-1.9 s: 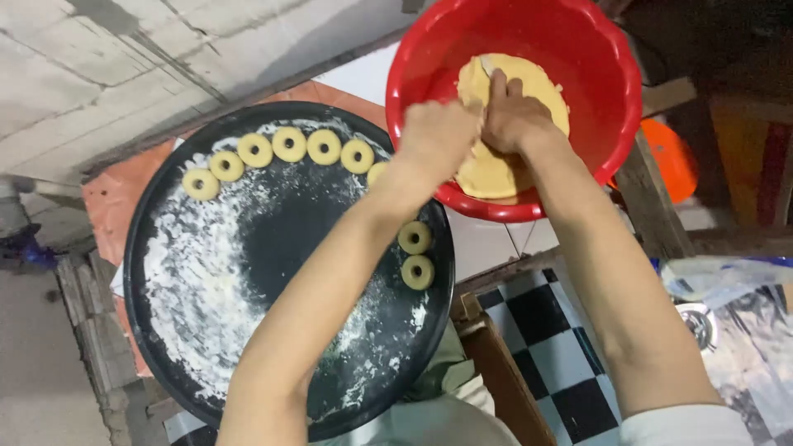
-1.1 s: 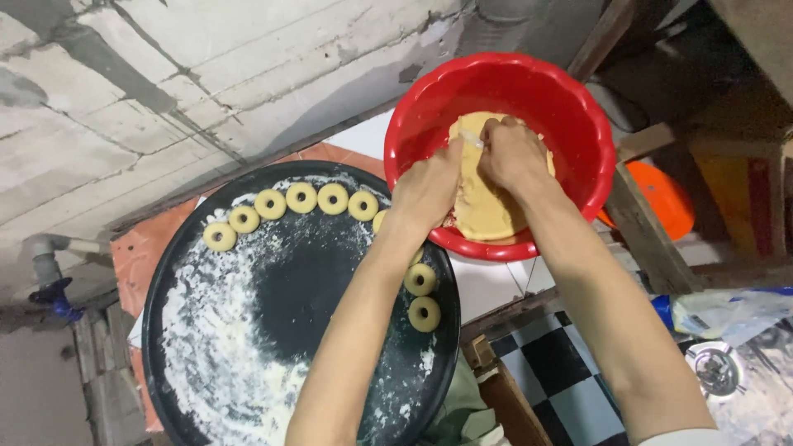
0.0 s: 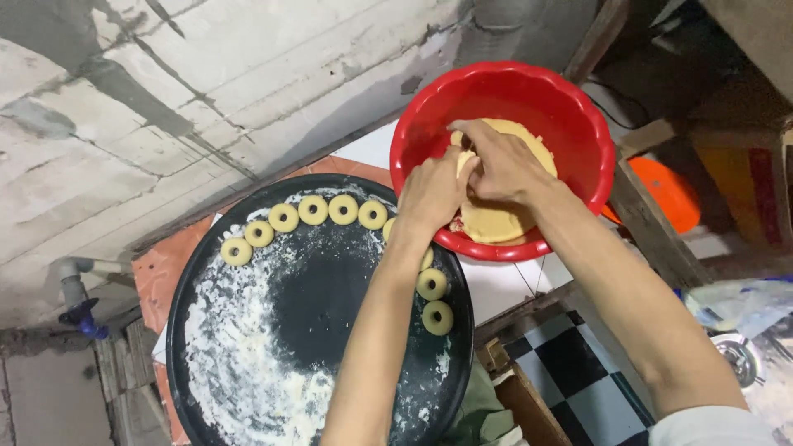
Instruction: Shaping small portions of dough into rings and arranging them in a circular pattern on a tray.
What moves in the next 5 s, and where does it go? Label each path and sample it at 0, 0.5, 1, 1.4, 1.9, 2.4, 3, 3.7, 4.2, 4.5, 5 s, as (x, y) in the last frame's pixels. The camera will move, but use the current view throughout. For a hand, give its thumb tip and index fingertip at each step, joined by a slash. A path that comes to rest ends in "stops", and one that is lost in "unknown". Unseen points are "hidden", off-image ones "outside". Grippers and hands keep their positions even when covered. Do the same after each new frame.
metal spoon: hidden hidden hidden hidden hidden (469, 142) (477, 144) hidden hidden hidden (514, 159)
small piece of yellow dough: (466, 164) (460, 165) (467, 149) (458, 153) (455, 154) (451, 152) (445, 149) (455, 150) (434, 155) (343, 228) (286, 367)
left hand: (480, 163)/(463, 164) (465, 171)/(450, 138) (458, 174)/(453, 143) (452, 176)/(457, 146) (455, 164)/(448, 153) (466, 158)/(452, 199) (457, 159)/(447, 135) (447, 158)/(459, 145) (449, 152)/(456, 143) (303, 198)/(345, 237) (243, 332)/(252, 317)
right hand: (476, 177)/(453, 130) (469, 171)/(457, 147) (483, 155)/(484, 151) (473, 139)/(474, 141) (466, 162)/(463, 154) (482, 142)/(478, 122) (486, 148)/(479, 139) (467, 148)/(462, 145) (460, 162)/(450, 148) (466, 170)/(463, 168) (270, 398)/(250, 339)

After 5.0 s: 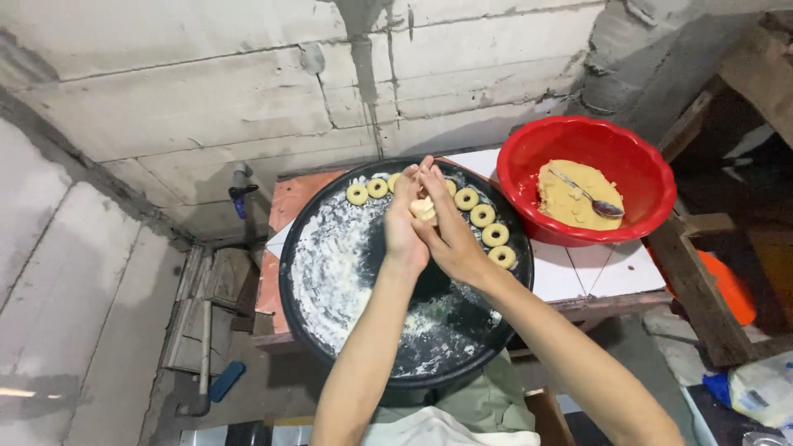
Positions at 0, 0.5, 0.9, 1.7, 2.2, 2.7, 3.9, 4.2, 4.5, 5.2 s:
small piece of yellow dough: (423, 209) (407, 227) (410, 251) (416, 254) (410, 241) (428, 218) (410, 240) (407, 245) (402, 252) (377, 261)
left hand: (406, 179)/(415, 173) (351, 221)/(391, 217) (388, 231)/(402, 231) (364, 215)/(395, 240) (411, 207)/(403, 187) (357, 213)/(389, 201) (372, 242)/(375, 233) (385, 240)/(387, 236) (427, 264)/(410, 233) (399, 251)/(391, 273)
right hand: (411, 218)/(417, 175) (404, 224)/(396, 233) (391, 243)/(392, 266) (412, 254)/(416, 226) (449, 228)/(441, 210) (434, 193)/(421, 207) (418, 239)/(415, 230) (407, 253)/(409, 242) (407, 236)/(394, 240) (536, 213)/(543, 196)

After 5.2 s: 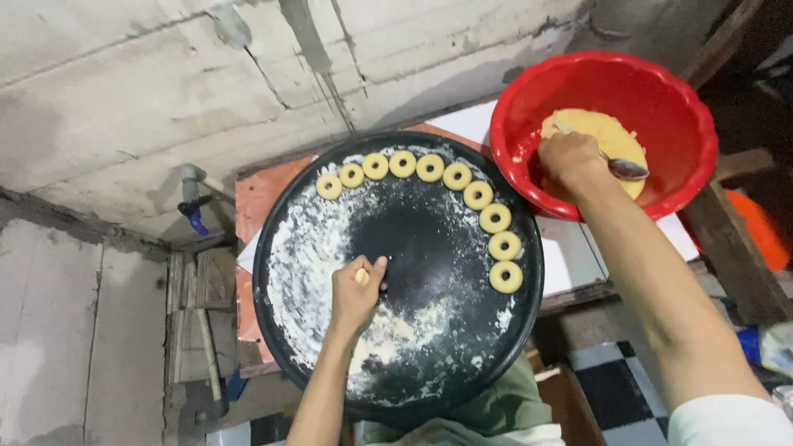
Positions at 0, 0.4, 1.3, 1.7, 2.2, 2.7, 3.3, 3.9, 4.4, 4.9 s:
small piece of yellow dough: (362, 276) (366, 234) (348, 241) (349, 240) hidden hidden (419, 232) (379, 243) (347, 251) (373, 238)
left hand: (386, 261)/(380, 288) (355, 225)/(367, 216) (320, 216)/(356, 235) (316, 223)/(351, 249) (346, 219)/(370, 202) (338, 217)/(366, 201) (430, 236)/(418, 198) (310, 246)/(349, 265) (340, 243)/(321, 231) (338, 225)/(342, 201)
right hand: (544, 179)/(551, 157) (466, 158)/(465, 160) (388, 221)/(379, 217) (388, 218)/(380, 213) (360, 259)/(356, 231) (382, 214)/(378, 247) (426, 193)/(420, 185) (380, 227)/(367, 230) (361, 251)/(355, 232) (365, 247)/(360, 232)

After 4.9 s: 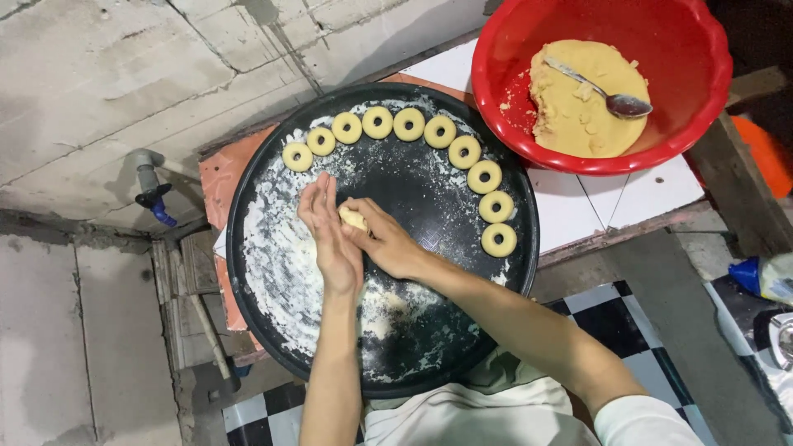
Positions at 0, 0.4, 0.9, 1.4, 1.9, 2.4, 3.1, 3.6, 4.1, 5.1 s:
small piece of yellow dough: (353, 219) (367, 204) (376, 207) (377, 206) (380, 196) (399, 208) (370, 225) (347, 239) (381, 196) (409, 200)
left hand: (308, 215)/(312, 183) (332, 201)/(330, 190) (337, 199)/(338, 192) (342, 201)/(335, 188) (378, 206)/(375, 184) (402, 216)/(394, 181) (297, 203)/(332, 230) (337, 209)/(335, 200) (327, 201)/(354, 196) (303, 213)/(360, 199)
right hand: (344, 231)/(338, 213) (361, 201)/(359, 216) (355, 201)/(365, 230) (371, 200)/(360, 168) (382, 179)/(369, 157) (413, 159)/(401, 156) (362, 194)/(355, 203) (332, 259)/(324, 216) (379, 174)/(372, 192) (404, 186)/(412, 143)

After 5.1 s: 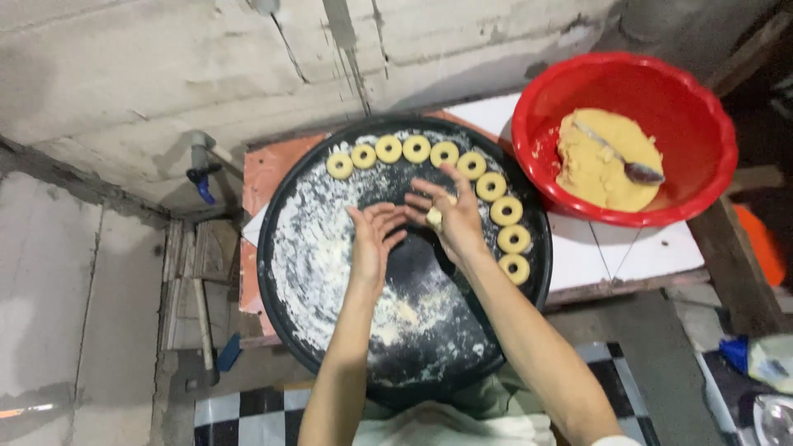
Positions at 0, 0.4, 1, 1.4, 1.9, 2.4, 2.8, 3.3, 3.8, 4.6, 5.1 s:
small piece of yellow dough: (436, 216) (446, 228) (416, 263) (418, 268) (421, 275) (426, 290) (427, 303) (401, 299) (389, 252) (378, 206) (387, 210)
left hand: (344, 207)/(393, 206) (363, 206)/(402, 210) (440, 291)/(404, 197) (421, 279)/(407, 211) (407, 307)/(399, 204) (419, 315)/(408, 237) (425, 335)/(417, 229) (395, 353)/(400, 236) (364, 242)/(364, 182) (351, 189)/(379, 180) (391, 188)/(408, 211)
right hand: (436, 201)/(448, 166) (440, 209)/(432, 194) (397, 258)/(384, 216) (414, 241)/(410, 182) (431, 247)/(447, 173) (435, 231)/(434, 176) (458, 248)/(453, 187) (431, 244)/(422, 190) (353, 227)/(366, 177) (392, 222)/(385, 205) (395, 213)/(391, 228)

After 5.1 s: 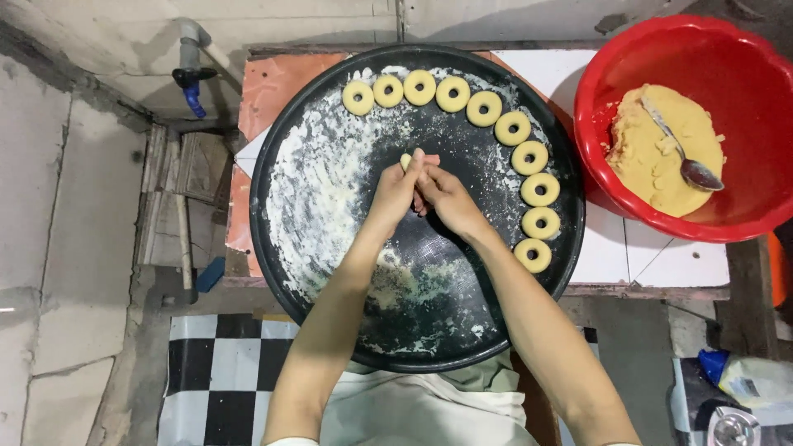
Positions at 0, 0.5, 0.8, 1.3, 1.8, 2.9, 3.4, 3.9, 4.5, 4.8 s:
left hand: (420, 143)/(433, 172) (411, 148)/(435, 160) (406, 147)/(439, 166) (428, 146)/(439, 167) (414, 146)/(436, 160) (396, 148)/(416, 153) (399, 153)/(418, 150) (405, 153)/(423, 156) (381, 143)/(407, 177) (394, 144)/(411, 169)
right hand: (417, 171)/(408, 187) (414, 165)/(408, 191) (408, 170)/(406, 201) (425, 168)/(412, 176) (415, 174)/(411, 186) (424, 201)/(419, 167) (417, 194)/(417, 191) (443, 156)/(444, 133) (436, 175)/(425, 161) (434, 174)/(424, 160)

